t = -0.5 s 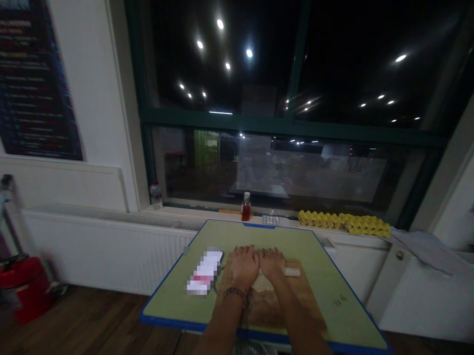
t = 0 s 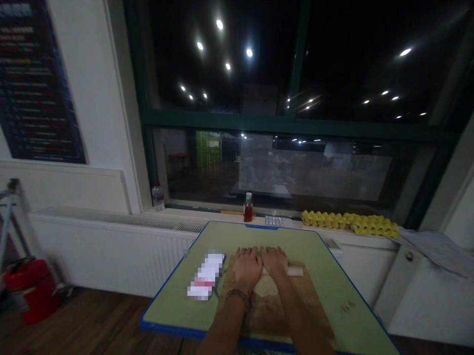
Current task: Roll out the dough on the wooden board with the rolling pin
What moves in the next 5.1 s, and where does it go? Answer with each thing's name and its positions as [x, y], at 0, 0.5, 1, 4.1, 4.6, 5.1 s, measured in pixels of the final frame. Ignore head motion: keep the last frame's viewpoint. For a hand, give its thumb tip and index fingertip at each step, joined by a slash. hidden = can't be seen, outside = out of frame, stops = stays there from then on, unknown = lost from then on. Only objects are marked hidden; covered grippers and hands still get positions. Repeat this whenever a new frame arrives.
left hand: [258, 256]/[257, 253] [260, 255]/[258, 254] [259, 254]/[257, 249] [259, 245]/[253, 245] [259, 247]/[254, 247] [261, 251]/[256, 252]
right hand: [263, 252]/[263, 252] [264, 246]/[264, 246] stops

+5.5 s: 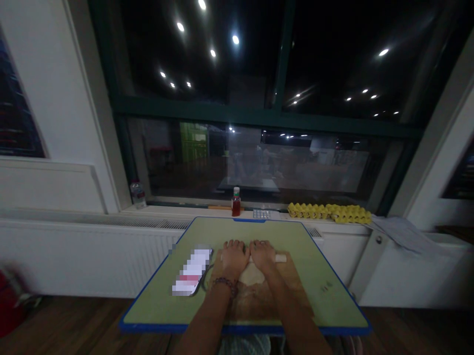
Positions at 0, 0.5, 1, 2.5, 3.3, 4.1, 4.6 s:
wooden rolling pin: [253, 258] [254, 260] [254, 264] [263, 263] [264, 263] [260, 264] [254, 277]
left hand: [247, 247]/[243, 247] [245, 252]/[245, 250] [245, 256]/[247, 249] [250, 283]/[250, 263] [254, 292]/[253, 261] [249, 273]/[242, 260] [238, 262]/[241, 249]
right hand: [253, 247]/[252, 246] [254, 254]/[252, 252] [255, 256]/[252, 252] [264, 265]/[266, 261] [265, 265]/[266, 260] [261, 267]/[261, 261] [255, 269]/[253, 265]

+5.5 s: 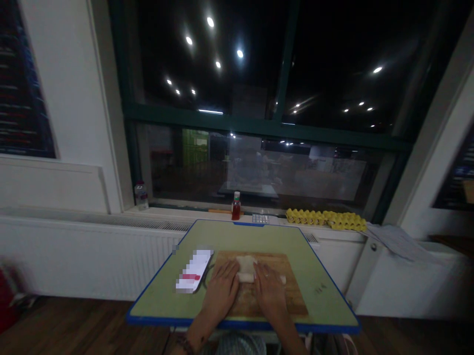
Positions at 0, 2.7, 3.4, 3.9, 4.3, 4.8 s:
wooden rolling pin: [252, 278] [248, 266] [250, 270] [250, 270] [250, 273] [250, 276]
left hand: [235, 279]/[240, 267] [237, 257]/[238, 247] [245, 259]/[242, 248] [242, 255]/[237, 250] unknown
right hand: [258, 278]/[254, 266] [251, 251]/[254, 244] unknown

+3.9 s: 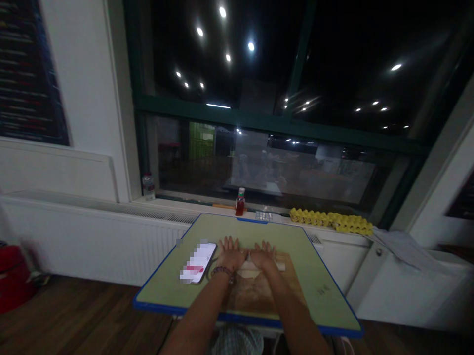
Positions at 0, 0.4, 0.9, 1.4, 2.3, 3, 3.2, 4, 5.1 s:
wooden rolling pin: [252, 265] [252, 268] [252, 272] [252, 275] [253, 268] [252, 265] [252, 265] [252, 262] [251, 261]
right hand: [249, 252]/[252, 245] [250, 255]/[252, 248] [254, 260]/[253, 249] [254, 263]/[252, 252] [253, 249]/[258, 243] [254, 242]/[257, 242] [254, 241]/[256, 241] [255, 235]/[255, 235] [255, 237]/[257, 240]

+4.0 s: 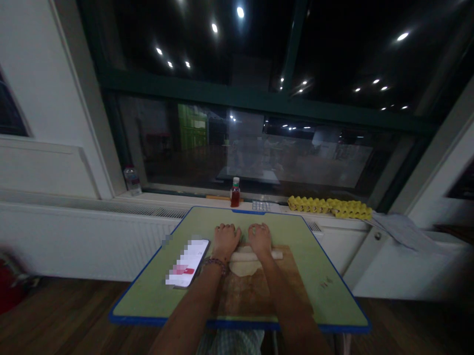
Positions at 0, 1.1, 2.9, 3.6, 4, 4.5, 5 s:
left hand: [239, 228]/[234, 232] [239, 230]/[235, 233] [242, 244]/[235, 244] [241, 241]/[235, 244] [240, 238]/[235, 243] [238, 231]/[236, 236] [241, 229]/[240, 235]
right hand: [251, 228]/[251, 227] [251, 230]/[253, 233] [248, 243]/[251, 245] [249, 239]/[253, 244] [249, 235]/[253, 241] [250, 228]/[250, 233] [252, 226]/[251, 231]

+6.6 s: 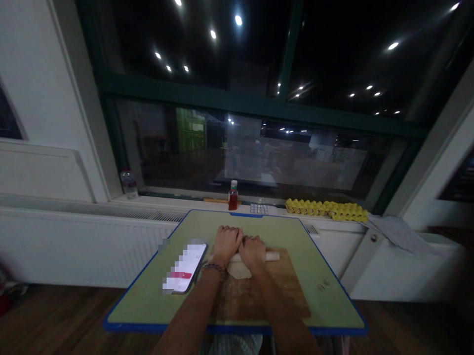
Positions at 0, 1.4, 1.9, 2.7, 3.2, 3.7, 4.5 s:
right hand: [243, 241]/[245, 244] [242, 235]/[246, 239] [242, 233]/[246, 237] [243, 232]/[247, 237] stops

